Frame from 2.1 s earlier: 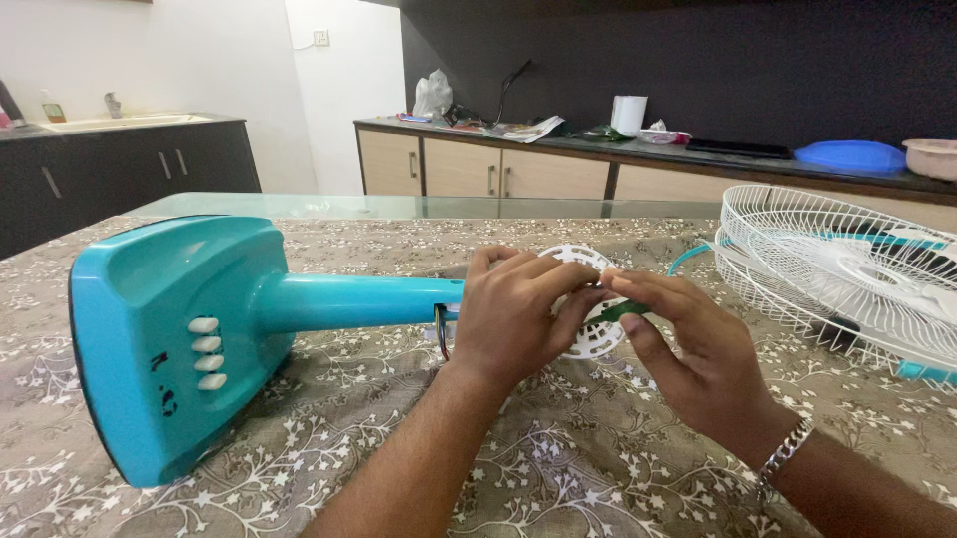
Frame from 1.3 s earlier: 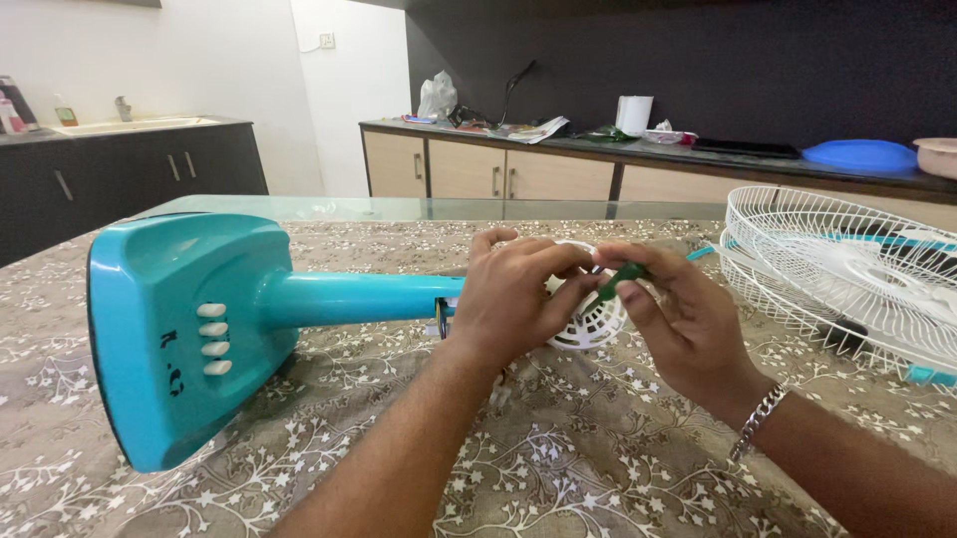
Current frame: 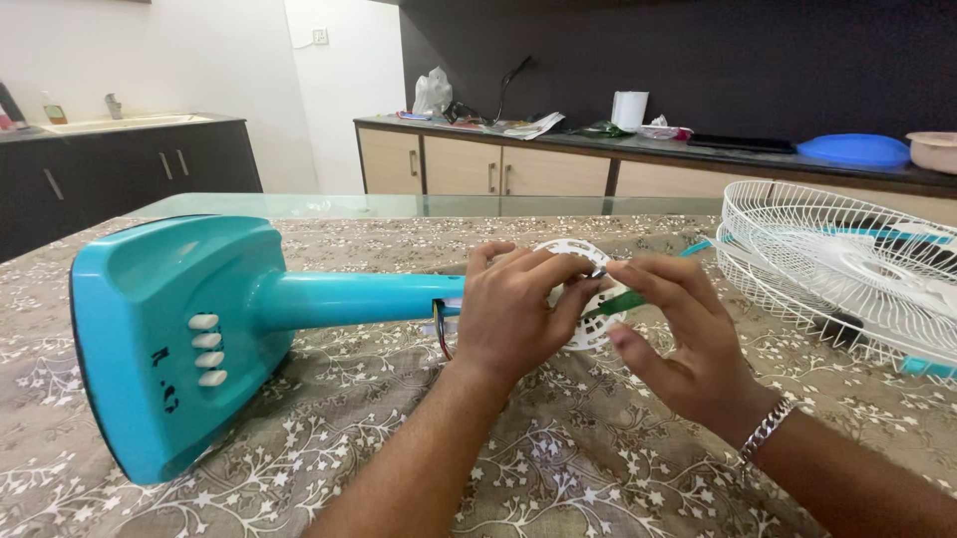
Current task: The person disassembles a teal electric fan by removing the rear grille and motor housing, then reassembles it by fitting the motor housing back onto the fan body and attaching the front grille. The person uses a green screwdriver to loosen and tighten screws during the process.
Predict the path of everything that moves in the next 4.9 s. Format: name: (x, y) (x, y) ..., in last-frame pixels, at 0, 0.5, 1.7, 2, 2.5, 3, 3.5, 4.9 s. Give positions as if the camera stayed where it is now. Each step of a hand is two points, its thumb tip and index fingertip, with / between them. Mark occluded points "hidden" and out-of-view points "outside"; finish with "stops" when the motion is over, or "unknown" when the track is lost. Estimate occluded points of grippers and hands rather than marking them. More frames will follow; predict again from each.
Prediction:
green screwdriver: (616, 303) (606, 304) (603, 305) (600, 305) (606, 306) (679, 251) (668, 270) (660, 275)
right hand: (618, 335)/(622, 276) (604, 323)/(601, 284) (598, 327)/(598, 289) (600, 329)/(593, 286) (589, 339)/(605, 289) (699, 246)/(708, 226) (679, 266)/(690, 250) (668, 278)/(678, 257)

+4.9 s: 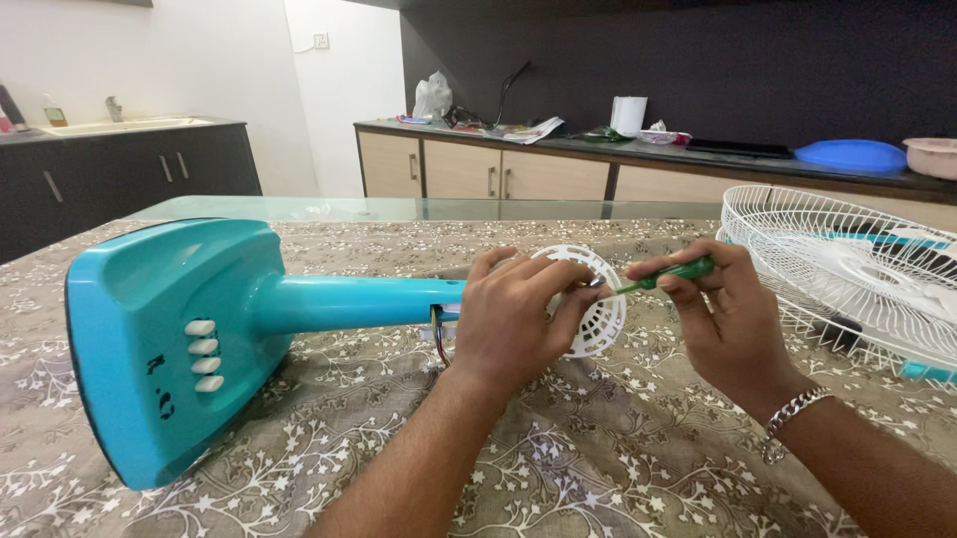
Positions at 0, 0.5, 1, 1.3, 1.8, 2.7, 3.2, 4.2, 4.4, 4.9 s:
green screwdriver: (658, 278) (656, 271) (644, 275) (641, 276) (640, 278) (635, 275) (636, 276) (637, 275) (641, 284) (636, 284)
right hand: (666, 281)/(676, 260) (666, 281)/(676, 227) (648, 284)/(650, 241) (645, 288)/(642, 252) (632, 291)/(634, 242) (645, 286)/(641, 243) (647, 283)/(645, 251) (649, 289)/(650, 243) (636, 300)/(644, 253) (663, 287)/(648, 257)

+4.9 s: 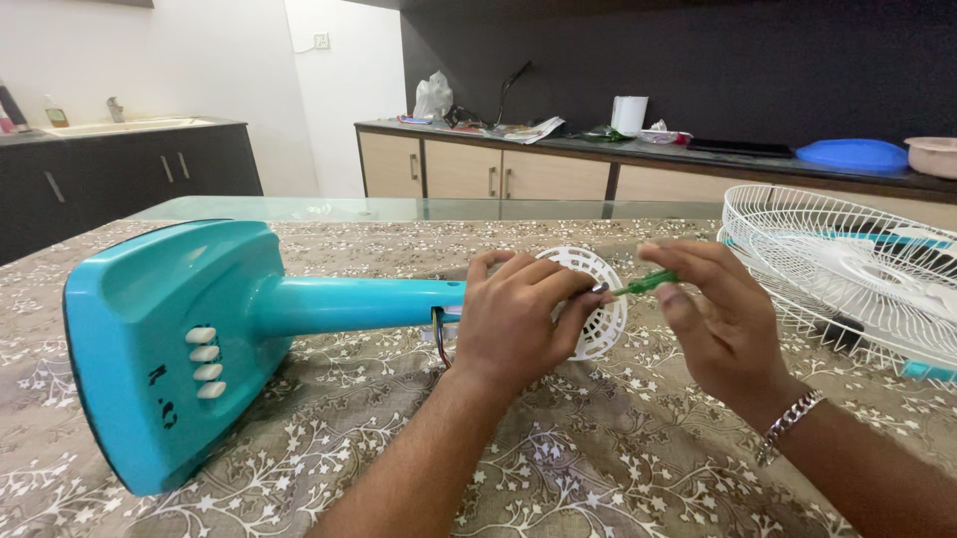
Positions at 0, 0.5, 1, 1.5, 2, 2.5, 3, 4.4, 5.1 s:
green screwdriver: (637, 285) (637, 278) (636, 279) (634, 280) (648, 270) (641, 272) (640, 188) (616, 238) (596, 242)
right hand: (664, 288)/(649, 258) (659, 289)/(653, 246) (639, 296)/(642, 257) (645, 291)/(637, 247) (635, 283)/(645, 253) (638, 292)/(646, 233) (650, 178)/(637, 175) (613, 237)/(618, 226) (620, 239)/(605, 206)

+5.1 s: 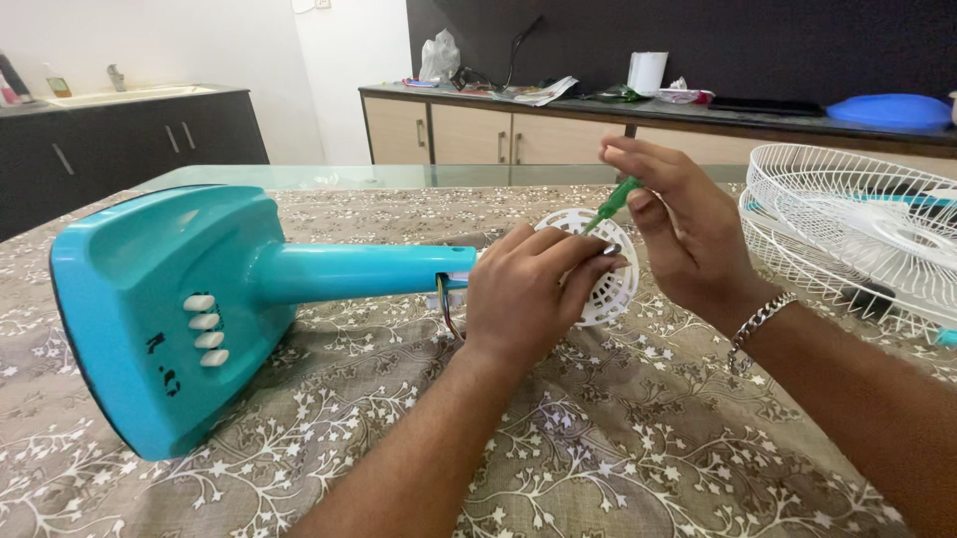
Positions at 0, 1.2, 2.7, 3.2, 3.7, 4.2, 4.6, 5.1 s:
right hand: (637, 201)/(622, 164) (616, 205)/(605, 162) (615, 199)/(607, 152) (642, 187)/(624, 156) (616, 190)/(604, 151) (601, 219)/(595, 174) (593, 229)/(588, 175) (589, 208)/(604, 160)

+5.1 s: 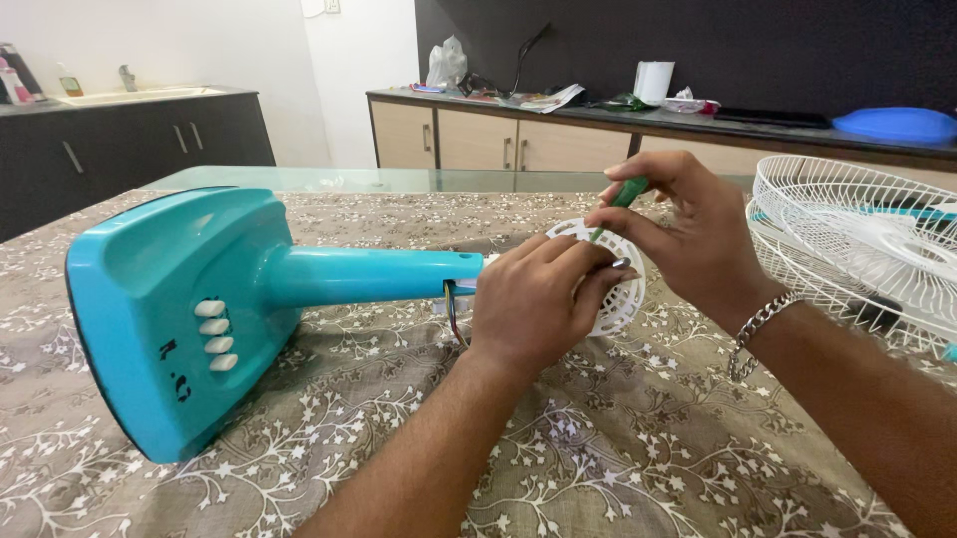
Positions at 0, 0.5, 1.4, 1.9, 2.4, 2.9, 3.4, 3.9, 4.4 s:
green screwdriver: (618, 205) (609, 212) (614, 205) (604, 207) (606, 209) (604, 211) (607, 208) (724, 194) (787, 313)
left hand: (618, 271)/(600, 264) (615, 270)/(600, 262) (616, 271)/(600, 262) (620, 268)/(597, 263) (620, 270)/(603, 260) (621, 272)/(600, 266) (621, 270)/(602, 264) (627, 286)/(606, 273) (619, 337)/(610, 316)
right hand: (600, 218)/(616, 171) (622, 207)/(609, 167) (623, 217)/(615, 178) (599, 227)/(617, 174) (624, 216)/(613, 171) (611, 219)/(609, 179) (609, 220)/(606, 175) (692, 180)/(690, 160) (758, 330)/(748, 313)

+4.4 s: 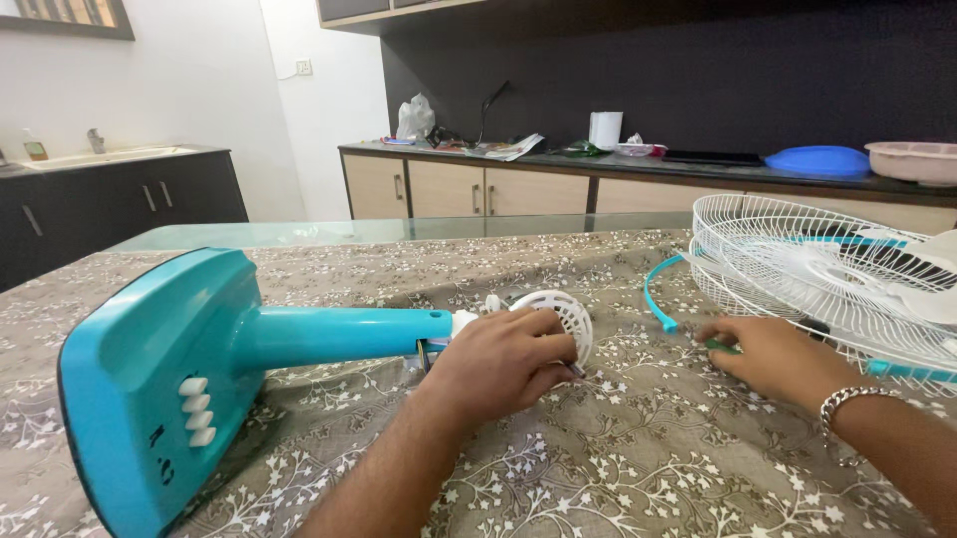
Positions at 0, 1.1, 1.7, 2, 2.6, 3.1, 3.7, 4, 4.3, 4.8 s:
green screwdriver: (721, 347) hidden (742, 399) stops
teal fan body with motor: (287, 338) (284, 344) (278, 342) (270, 346) (274, 333) (348, 286) (332, 296) stops
left hand: (577, 376)/(568, 356) (533, 315)/(486, 338) (543, 334)/(491, 319) (561, 359)/(502, 310) (537, 353)/(515, 398) (469, 327)/(491, 373) (476, 313)/(508, 319) (482, 312)/(510, 317) (479, 313)/(511, 316) (474, 311)/(504, 312)
right hand: (710, 359)/(702, 342) (568, 295)/(543, 335) (558, 300)/(540, 324) (568, 295)/(551, 330) (580, 295)/(558, 319) (593, 280)/(574, 296) (586, 294)/(564, 324) (730, 259)/(762, 253) (844, 241)/(878, 220) (880, 244)/(898, 200)

